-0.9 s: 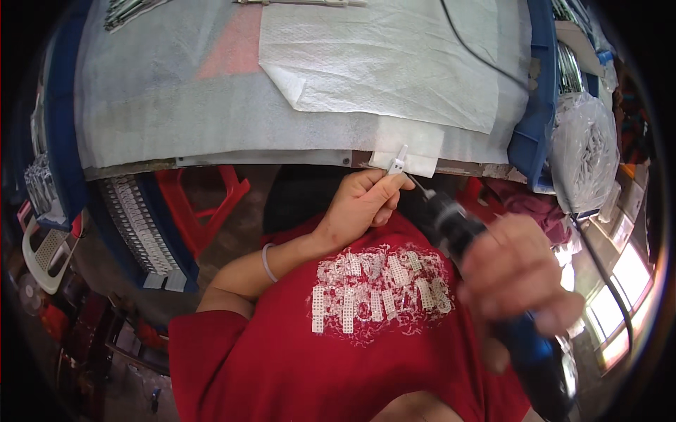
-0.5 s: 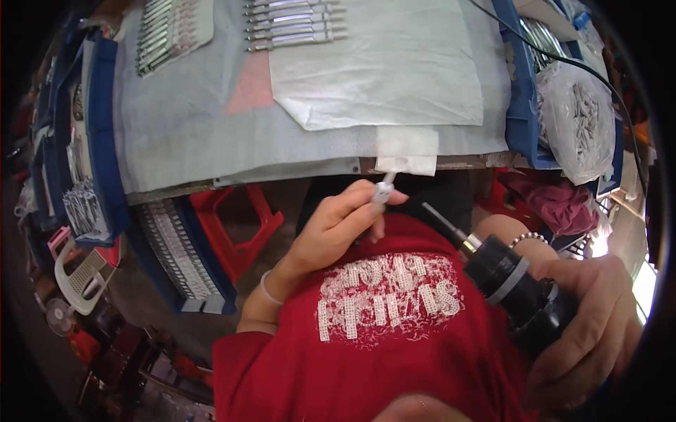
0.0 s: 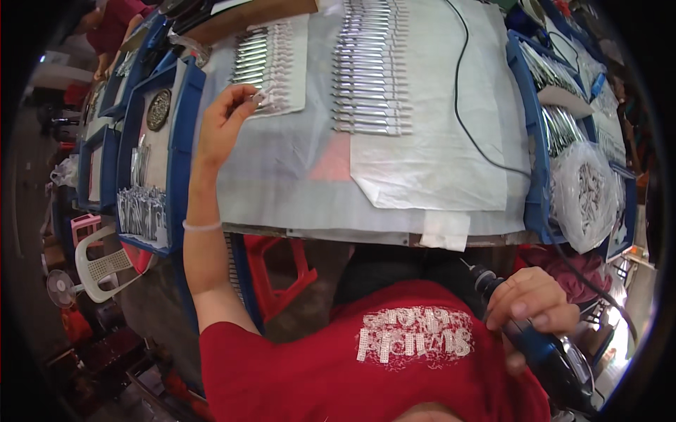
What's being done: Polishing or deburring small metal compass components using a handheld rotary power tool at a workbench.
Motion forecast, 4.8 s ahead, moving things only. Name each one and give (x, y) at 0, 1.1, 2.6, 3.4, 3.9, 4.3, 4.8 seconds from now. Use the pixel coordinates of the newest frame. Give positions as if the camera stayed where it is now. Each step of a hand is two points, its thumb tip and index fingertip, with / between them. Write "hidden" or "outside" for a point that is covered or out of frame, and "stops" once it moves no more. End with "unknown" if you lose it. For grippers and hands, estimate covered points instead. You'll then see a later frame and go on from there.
black and blue corded rotary tool: (533, 340) (533, 299) (496, 249) (524, 283) (516, 288) (484, 253) (483, 247)
silver metal compass leg: (372, 130) (372, 130) (372, 130) (373, 126) (374, 138) (417, 231) (432, 258)
left hand: (256, 103)/(258, 91) (256, 94)/(263, 85) (420, 253)/(432, 242) (382, 135)/(387, 126) (378, 144)/(377, 134) (411, 239)/(415, 227) (429, 246)/(446, 263)
right hand: (495, 368)/(539, 327) (493, 295)/(519, 258) (469, 262)/(479, 237) (486, 281)/(509, 250) (476, 287)/(498, 254) (457, 265)/(467, 240) unknown

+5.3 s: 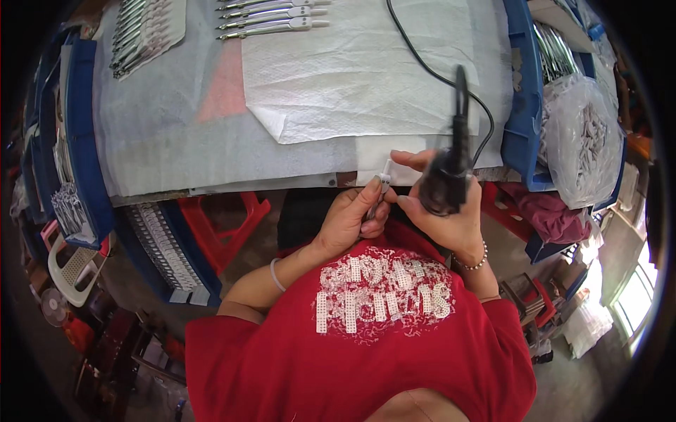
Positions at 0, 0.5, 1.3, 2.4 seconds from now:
black and blue corded rotary tool: (445, 181) (497, 223) (431, 280) (416, 276)
left hand: (371, 178)/(392, 200) (380, 187)/(400, 199) (390, 193)/(401, 207) (391, 194)/(393, 216)
right hand: (405, 198)/(411, 163) (425, 222)/(436, 184) (396, 327)/(438, 286) (378, 326)/(414, 272)

